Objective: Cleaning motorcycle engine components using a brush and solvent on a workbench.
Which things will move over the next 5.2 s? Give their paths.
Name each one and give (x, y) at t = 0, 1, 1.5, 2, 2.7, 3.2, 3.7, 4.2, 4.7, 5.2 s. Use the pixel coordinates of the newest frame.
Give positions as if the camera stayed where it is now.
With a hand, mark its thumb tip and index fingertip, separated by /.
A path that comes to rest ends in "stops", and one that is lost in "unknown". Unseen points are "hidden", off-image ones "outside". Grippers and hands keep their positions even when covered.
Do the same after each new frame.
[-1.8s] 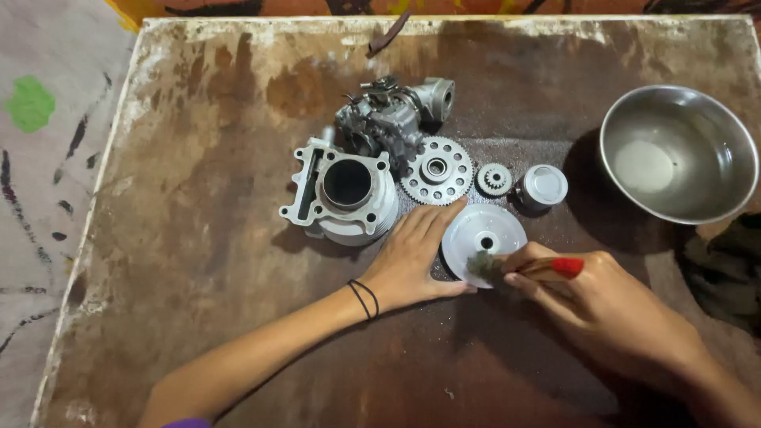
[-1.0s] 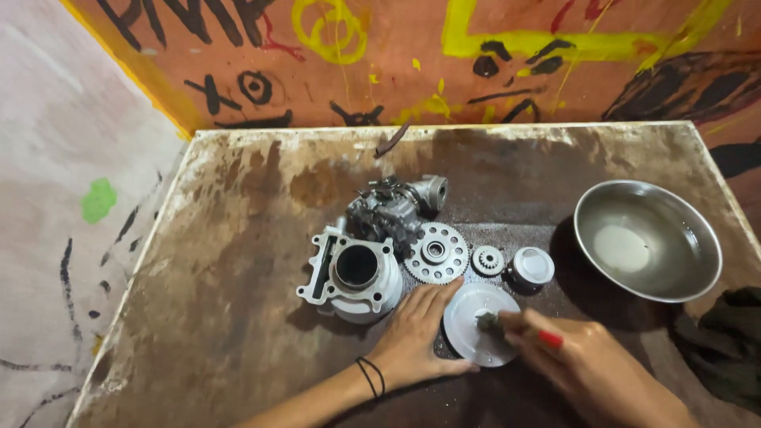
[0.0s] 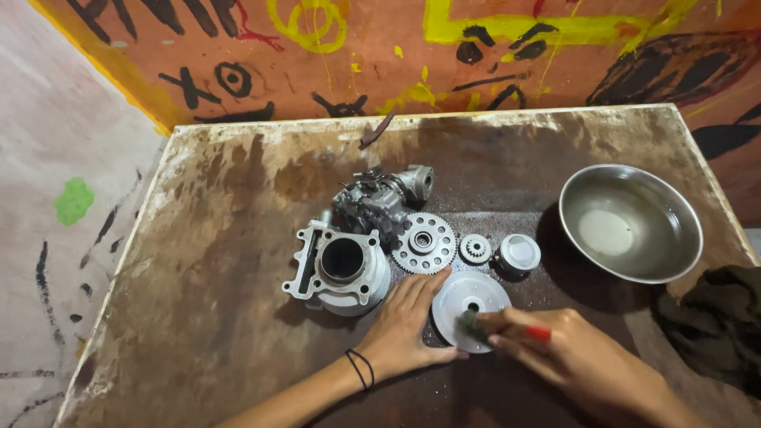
paintbrush with red-tipped yellow handle: (507, 328) (507, 328) (509, 318) (503, 314) (501, 342) (525, 285) (525, 292) (526, 346) (593, 324) (531, 332)
round silver finned pulley disc: (471, 309) (471, 309) (469, 310) (468, 310) (470, 310) (470, 310) (470, 310) (464, 316) (449, 310) (457, 312)
left hand: (460, 359)/(444, 268) (459, 359)/(446, 269) (459, 358)/(444, 269) (460, 359)/(444, 269) (459, 360)/(445, 270) (464, 360)/(445, 270) (463, 360)/(444, 269) (458, 364)/(442, 260) (454, 334)/(483, 320) (464, 379)/(471, 290)
right hand: (498, 348)/(479, 326) (495, 344)/(477, 317) (499, 337)/(479, 309) (487, 329)/(485, 307) (498, 357)/(474, 323) (514, 300)/(502, 284) (515, 309)/(500, 293) (501, 356)/(487, 323) (551, 328)/(542, 308) (508, 346)/(500, 324)

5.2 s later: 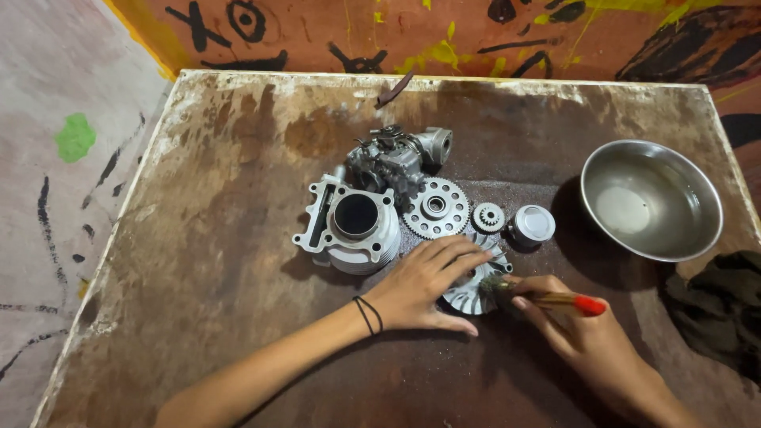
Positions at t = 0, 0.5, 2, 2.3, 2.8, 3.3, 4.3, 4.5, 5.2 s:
paintbrush with red-tipped yellow handle: (547, 297) (539, 298) (547, 291) (549, 287) (537, 304) (546, 287) (539, 306) (523, 320) (538, 311)
round silver finned pulley disc: (472, 273) (470, 273) (478, 278) (478, 281) stops
left hand: (474, 338)/(489, 253) (472, 322)/(456, 226) (461, 318)/(461, 233) (465, 322)/(464, 240) (464, 324)/(461, 240) (462, 345)/(459, 260) (461, 339)/(465, 245) (462, 338)/(465, 246) (466, 332)/(460, 250)
right hand: (521, 309)/(515, 288) (519, 313)/(508, 287) (516, 304)/(510, 287) (521, 313)/(509, 293) (526, 328)/(519, 299) (522, 304)/(513, 271) (527, 332)/(512, 313) (513, 335)/(493, 302) (528, 336)/(515, 317)

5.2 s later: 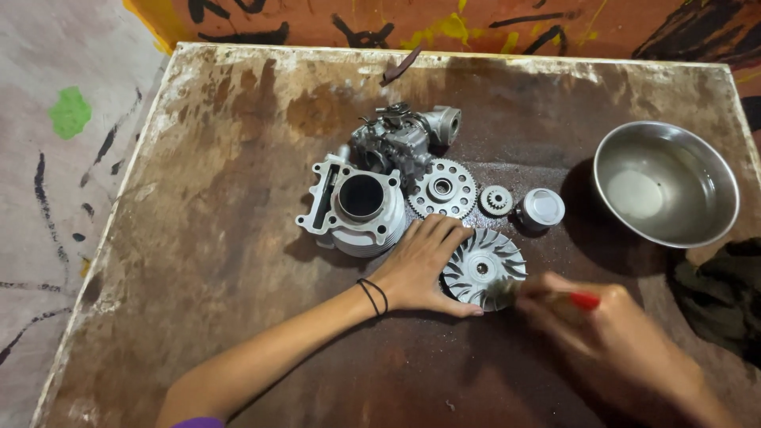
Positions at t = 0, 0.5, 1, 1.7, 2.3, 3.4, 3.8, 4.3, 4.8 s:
paintbrush with red-tipped yellow handle: (549, 297) (540, 304) (552, 276) (534, 309) (536, 310) (547, 280) (536, 310) (557, 276) (549, 291)
right hand: (538, 322)/(526, 303) (524, 325)/(519, 305) (527, 297)/(519, 266) (526, 327)/(509, 291) (533, 329)/(512, 289) (539, 296)/(529, 265) (533, 329)/(517, 301) (564, 340)/(551, 314) (561, 332)/(549, 304)

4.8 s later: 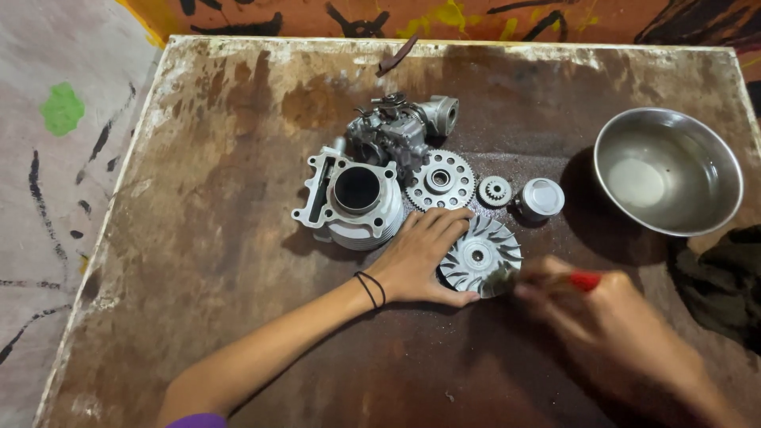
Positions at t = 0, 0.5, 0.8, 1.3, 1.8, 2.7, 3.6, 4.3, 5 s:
paintbrush with red-tipped yellow handle: (547, 282) (532, 296) (535, 295) (547, 266) (544, 286) (533, 289) (530, 319) (569, 312) (552, 297)
right hand: (558, 323)/(547, 295) (514, 313)/(507, 281) (515, 315)/(507, 284) (523, 283)/(519, 262) (524, 302)/(520, 286) (522, 305)/(515, 279) (526, 334)/(500, 313) (552, 323)/(522, 297) (540, 307)/(509, 293)

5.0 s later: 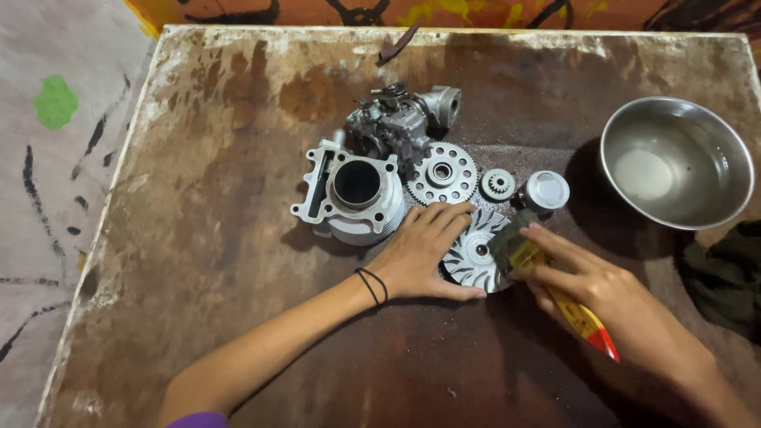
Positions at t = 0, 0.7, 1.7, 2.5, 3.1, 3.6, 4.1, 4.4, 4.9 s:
paintbrush with red-tipped yellow handle: (554, 290) (551, 312) (527, 309) (534, 305) (526, 303) (522, 261) (530, 289) (507, 264) (505, 244)
right hand: (542, 300)/(510, 285) (530, 301)/(504, 291) (499, 318)/(481, 281) (507, 309)/(489, 285) (496, 293)/(487, 284) (486, 256)/(486, 254) (498, 305)/(496, 274) (500, 269)/(483, 242) (493, 251)/(491, 236)

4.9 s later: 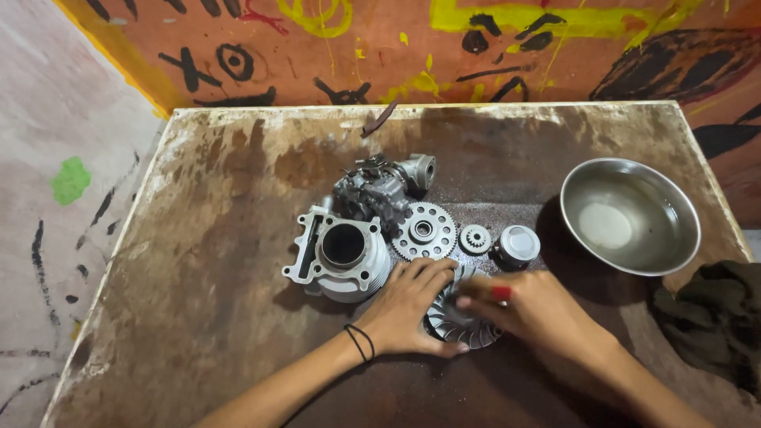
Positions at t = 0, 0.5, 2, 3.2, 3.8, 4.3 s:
paintbrush with red-tipped yellow handle: (478, 298) (466, 328) (481, 297) (479, 314) (478, 319) (480, 302)
right hand: (467, 306)/(465, 291) (472, 341)/(448, 311) (466, 309)/(455, 286) (464, 331)/(446, 308) (460, 335)/(442, 308) (459, 319)/(449, 296)

